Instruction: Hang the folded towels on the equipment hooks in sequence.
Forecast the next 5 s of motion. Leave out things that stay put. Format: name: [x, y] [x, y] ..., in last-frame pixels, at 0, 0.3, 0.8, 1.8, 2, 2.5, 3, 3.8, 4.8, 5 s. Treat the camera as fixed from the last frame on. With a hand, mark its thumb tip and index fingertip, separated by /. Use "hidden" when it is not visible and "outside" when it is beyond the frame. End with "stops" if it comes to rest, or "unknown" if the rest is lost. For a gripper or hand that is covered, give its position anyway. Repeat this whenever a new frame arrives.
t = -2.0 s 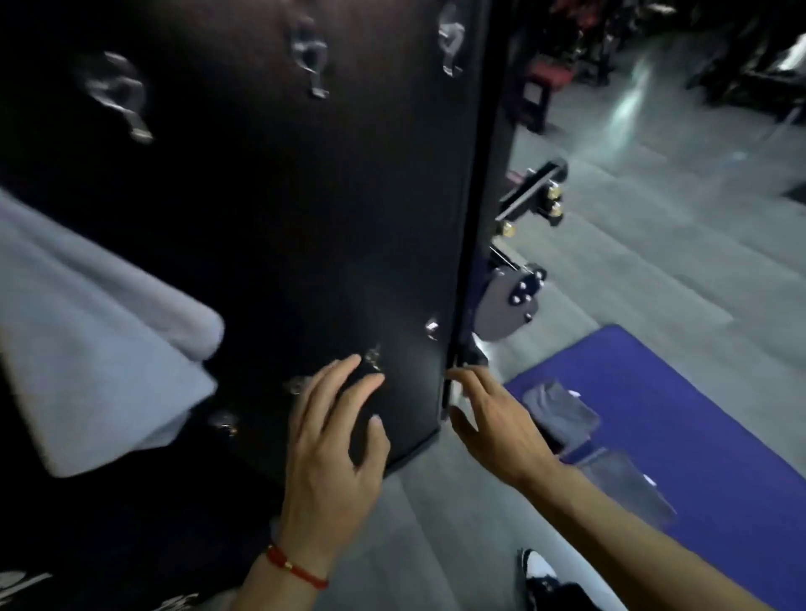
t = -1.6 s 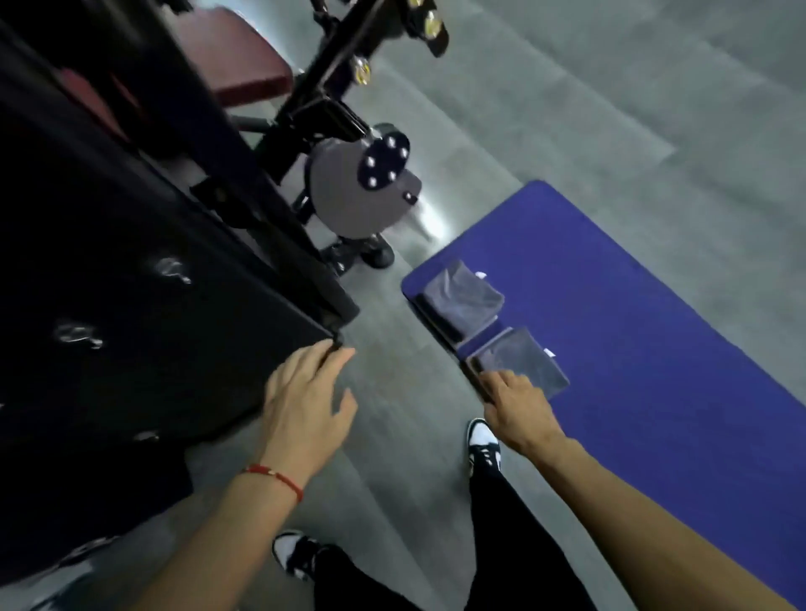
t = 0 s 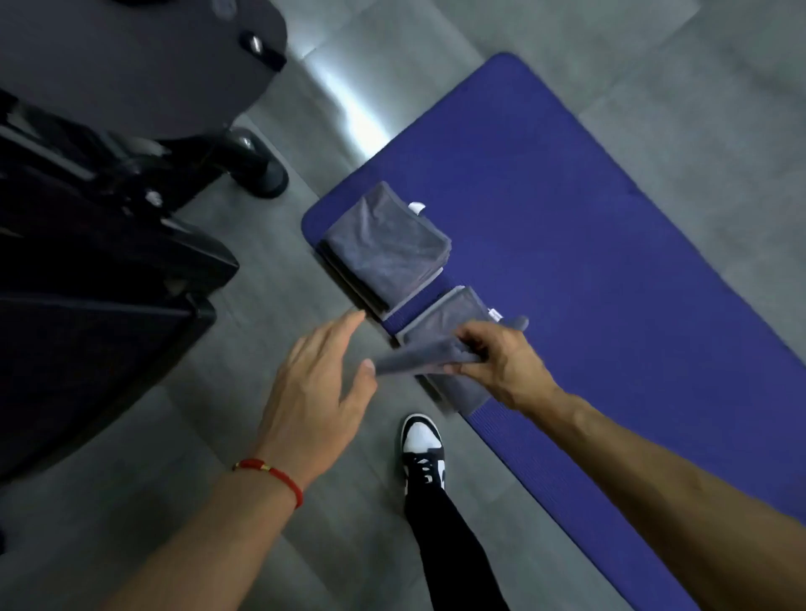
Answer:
dark blue-gray towel: [441, 353] outside hidden hidden hidden hidden hidden hidden hidden hidden
left hand: [369, 364]/[362, 316] outside unknown
right hand: [446, 368]/[465, 359] [52, 591]/[102, 507] unknown

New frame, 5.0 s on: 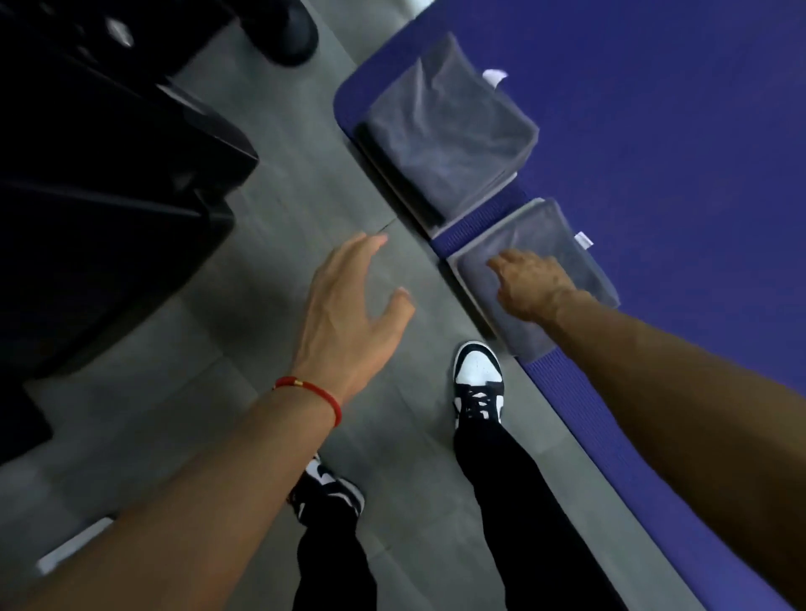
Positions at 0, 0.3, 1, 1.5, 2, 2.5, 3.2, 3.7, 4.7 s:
dark gray towel: [539, 258] [537, 277] [648, 335] hidden hidden hidden hidden hidden hidden
left hand: [401, 294]/[383, 241] [394, 296]/[376, 257] [486, 310]/[431, 140] unknown
right hand: [502, 285]/[492, 263] [493, 261]/[490, 253] [604, 351]/[614, 335] unknown

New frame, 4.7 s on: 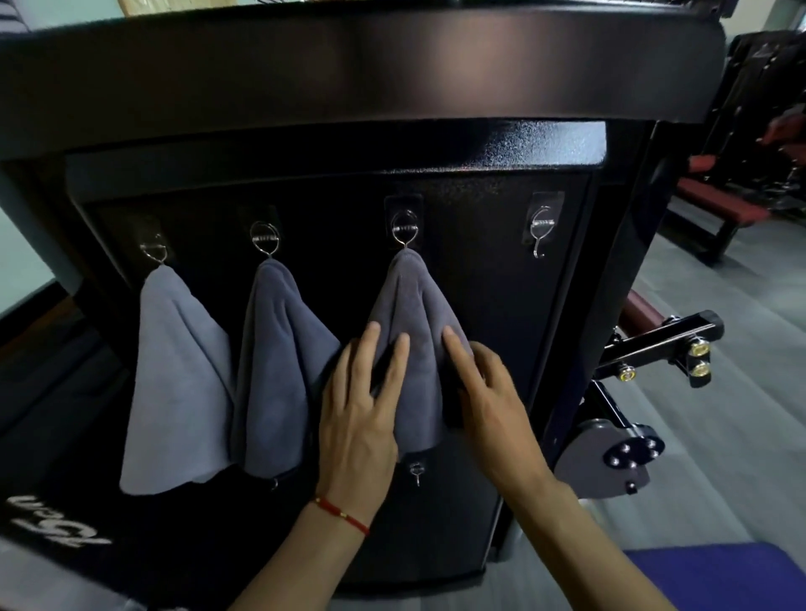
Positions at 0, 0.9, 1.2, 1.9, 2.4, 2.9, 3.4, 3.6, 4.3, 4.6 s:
dark gray towel: [413, 346] hidden hidden hidden hidden [362, 358] stops
light gray towel: outside outside outside outside outside outside [659, 588] [694, 523] [587, 372] [549, 362]
left hand: [390, 401]/[396, 337] outside/[667, 579] outside outside outside outside/[671, 591] [653, 502]/[664, 465] [656, 437]/[635, 421] [533, 253]/[538, 253] [521, 253]/[518, 252]
right hand: [453, 389]/[447, 330] outside outside outside outside outside [657, 489]/[668, 445] [666, 434]/[669, 402] [604, 253]/[592, 249] [585, 264]/[568, 249]

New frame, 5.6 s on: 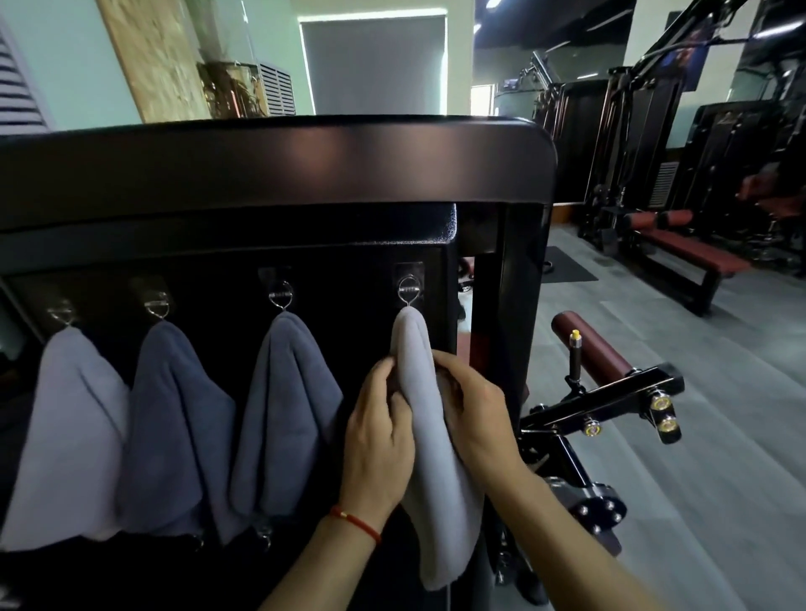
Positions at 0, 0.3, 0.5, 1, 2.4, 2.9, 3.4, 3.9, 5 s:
light gray towel: [431, 447] [426, 450] [422, 409] stops
dark gray towel: outside outside outside outside outside outside outside outside [197, 594]
left hand: [395, 389]/[394, 354] [425, 423]/[396, 357] [409, 436]/[412, 378] [509, 523]/[526, 473] outside outside outside outside [191, 540]/[181, 543]
right hand: [433, 374]/[419, 355] [446, 413]/[435, 396] [469, 419]/[473, 383] [565, 592]/[549, 534] outside outside outside outside [217, 539]/[229, 548]

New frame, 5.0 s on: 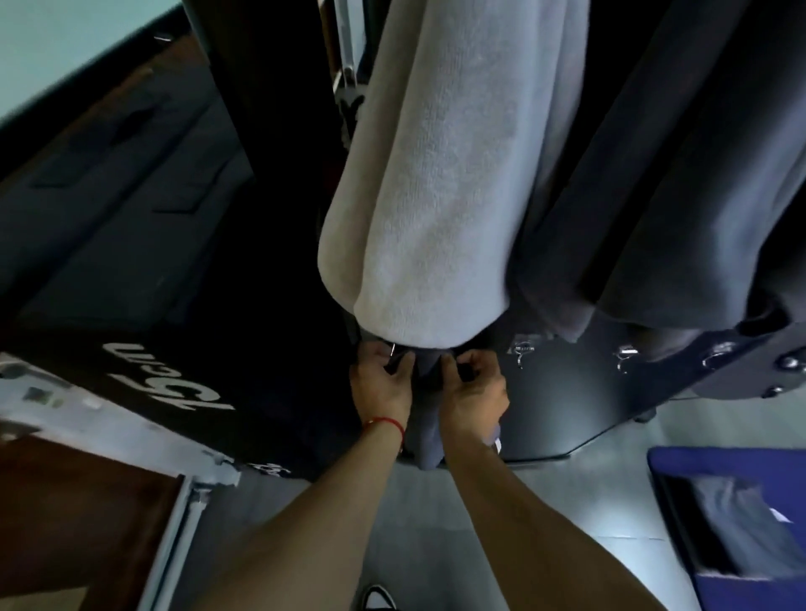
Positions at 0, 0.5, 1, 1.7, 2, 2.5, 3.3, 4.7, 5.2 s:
dark gray towel: [743, 525] [743, 525] [743, 525] [743, 525] [743, 525] [743, 525] [739, 521] [588, 536] [550, 510]
left hand: [409, 355]/[394, 356] [415, 395]/[420, 364] [408, 402]/[397, 374] [440, 460]/[455, 397] [432, 476]/[453, 414] [712, 544]/[704, 497] [652, 503]/[646, 480] [535, 467]/[537, 456] [528, 422]/[528, 423]
right hand: [448, 355]/[462, 366] [432, 396]/[431, 381] [468, 435]/[469, 388] [480, 462]/[467, 401] [516, 479]/[500, 426] [779, 593]/[747, 543] [696, 491]/[683, 470] [552, 465]/[551, 465] [553, 417]/[542, 410]

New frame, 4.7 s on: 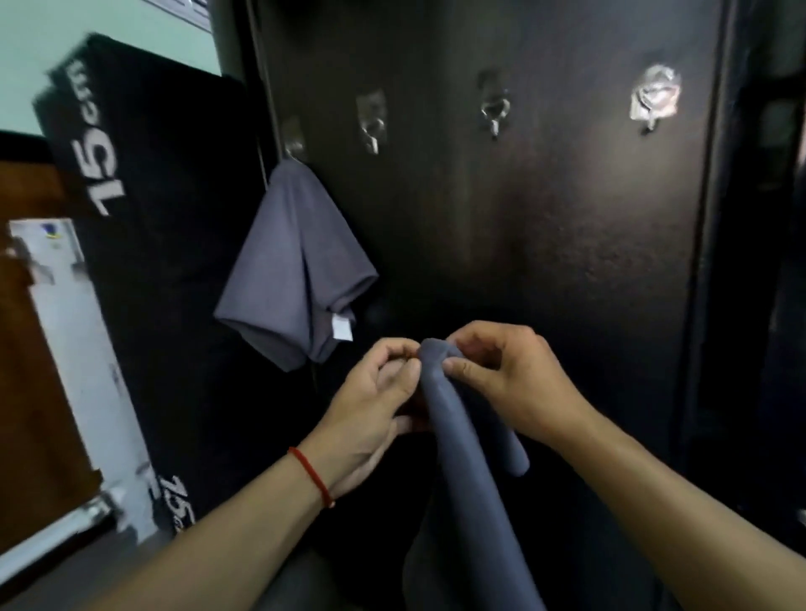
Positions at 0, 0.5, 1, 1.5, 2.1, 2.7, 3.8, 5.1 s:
dark gray towel: [472, 479] [392, 305] [416, 274] [394, 296] [392, 279] [374, 274] stops
dark gray towel: hidden hidden hidden hidden hidden hidden outside [544, 403]
left hand: [417, 364]/[428, 356] [348, 166]/[351, 173] [362, 157]/[356, 152] [362, 215]/[368, 225] [351, 261]/[346, 227] [495, 395]/[536, 347] outside [498, 272]/[501, 271]
right hand: [446, 362]/[441, 356] [380, 159]/[376, 166] [386, 152]/[391, 146] [382, 199]/[384, 202] [428, 283]/[425, 230] [597, 441]/[561, 399] outside [542, 266]/[535, 268]

